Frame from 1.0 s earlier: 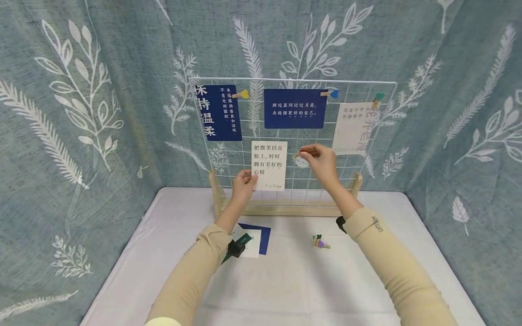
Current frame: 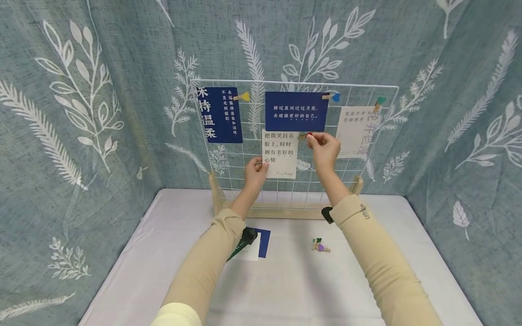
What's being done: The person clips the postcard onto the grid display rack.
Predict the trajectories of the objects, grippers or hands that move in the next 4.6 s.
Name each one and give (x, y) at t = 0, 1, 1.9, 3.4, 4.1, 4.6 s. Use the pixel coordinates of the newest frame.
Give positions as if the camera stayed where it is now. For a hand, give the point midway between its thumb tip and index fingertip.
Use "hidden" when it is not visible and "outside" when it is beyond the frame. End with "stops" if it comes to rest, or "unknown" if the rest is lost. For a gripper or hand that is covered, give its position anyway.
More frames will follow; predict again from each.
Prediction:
right hand: (297, 136) (297, 137) (294, 135) (299, 141) (296, 146) (297, 152)

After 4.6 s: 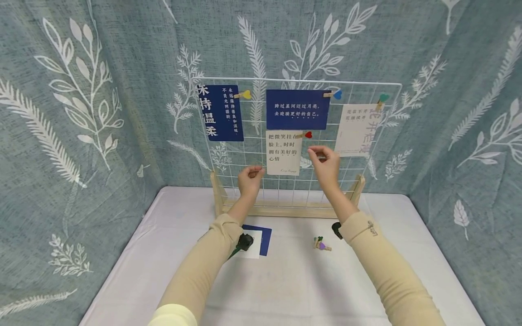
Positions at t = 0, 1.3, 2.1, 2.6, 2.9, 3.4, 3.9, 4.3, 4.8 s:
left hand: (253, 169) (250, 178) (247, 186) (239, 194) (237, 199) (228, 210) (216, 222) (207, 234) (203, 247)
right hand: (298, 150) (298, 165) (303, 180) (308, 190) (310, 197) (313, 208) (318, 215) (321, 219) (323, 227)

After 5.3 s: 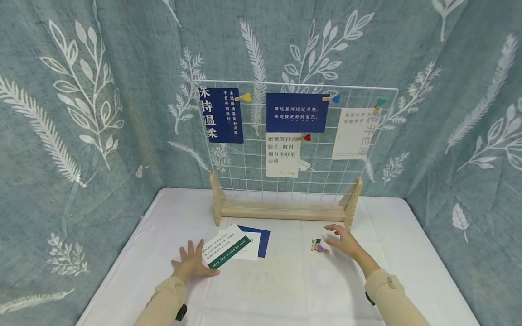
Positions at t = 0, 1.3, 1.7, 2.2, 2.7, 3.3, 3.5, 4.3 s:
white postcard with green stripe: (227, 247) (229, 246) (230, 247) (232, 249) (230, 251) (234, 247) (236, 246) (239, 239)
left hand: (203, 254) (203, 255) (203, 255) (204, 252) (204, 249) (207, 242) (207, 240) (210, 245)
right hand: (314, 231) (306, 231) (304, 234) (303, 236) (303, 238) (305, 241) (305, 242) (301, 242)

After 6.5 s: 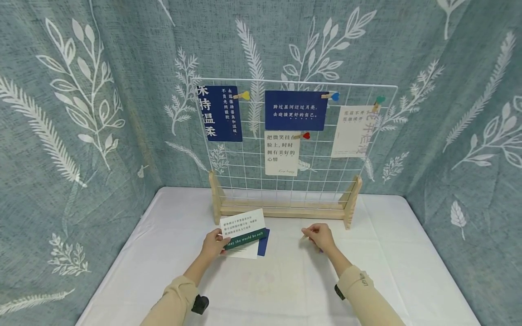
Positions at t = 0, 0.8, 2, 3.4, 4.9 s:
white postcard with green stripe: (243, 229) (238, 219) (230, 199) (230, 185) (236, 171)
wooden clip with teal heart: (305, 235) (304, 226) (299, 228) (288, 230) (268, 172)
left hand: (219, 235) (216, 226) (207, 207) (204, 190) (211, 174)
right hand: (293, 230) (292, 222) (289, 222) (279, 226) (257, 170)

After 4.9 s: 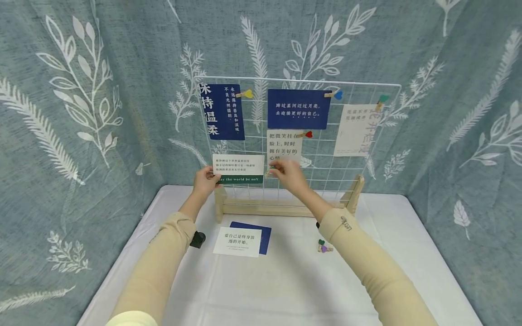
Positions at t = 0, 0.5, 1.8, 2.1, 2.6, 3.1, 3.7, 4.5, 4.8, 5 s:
wooden clip with teal heart: (270, 170) (264, 153) (257, 148) stops
left hand: (213, 171) (214, 168) (212, 164) (212, 165) (209, 163) (208, 162) stops
right hand: (259, 168) (254, 152) (246, 148) (245, 149) (246, 149) (245, 147) (246, 151) (250, 157) (252, 159) (253, 161)

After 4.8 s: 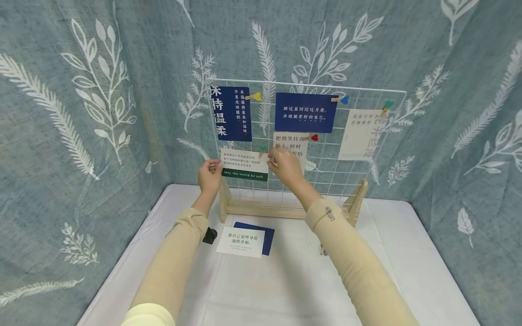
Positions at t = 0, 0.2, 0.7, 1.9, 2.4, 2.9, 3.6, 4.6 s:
left hand: (212, 163) (212, 163) (213, 168) (221, 185) (224, 197) (226, 207) (227, 218) (221, 228)
right hand: (258, 160) (259, 162) (261, 169) (272, 184) (277, 194) (282, 200) (287, 216) (309, 233)

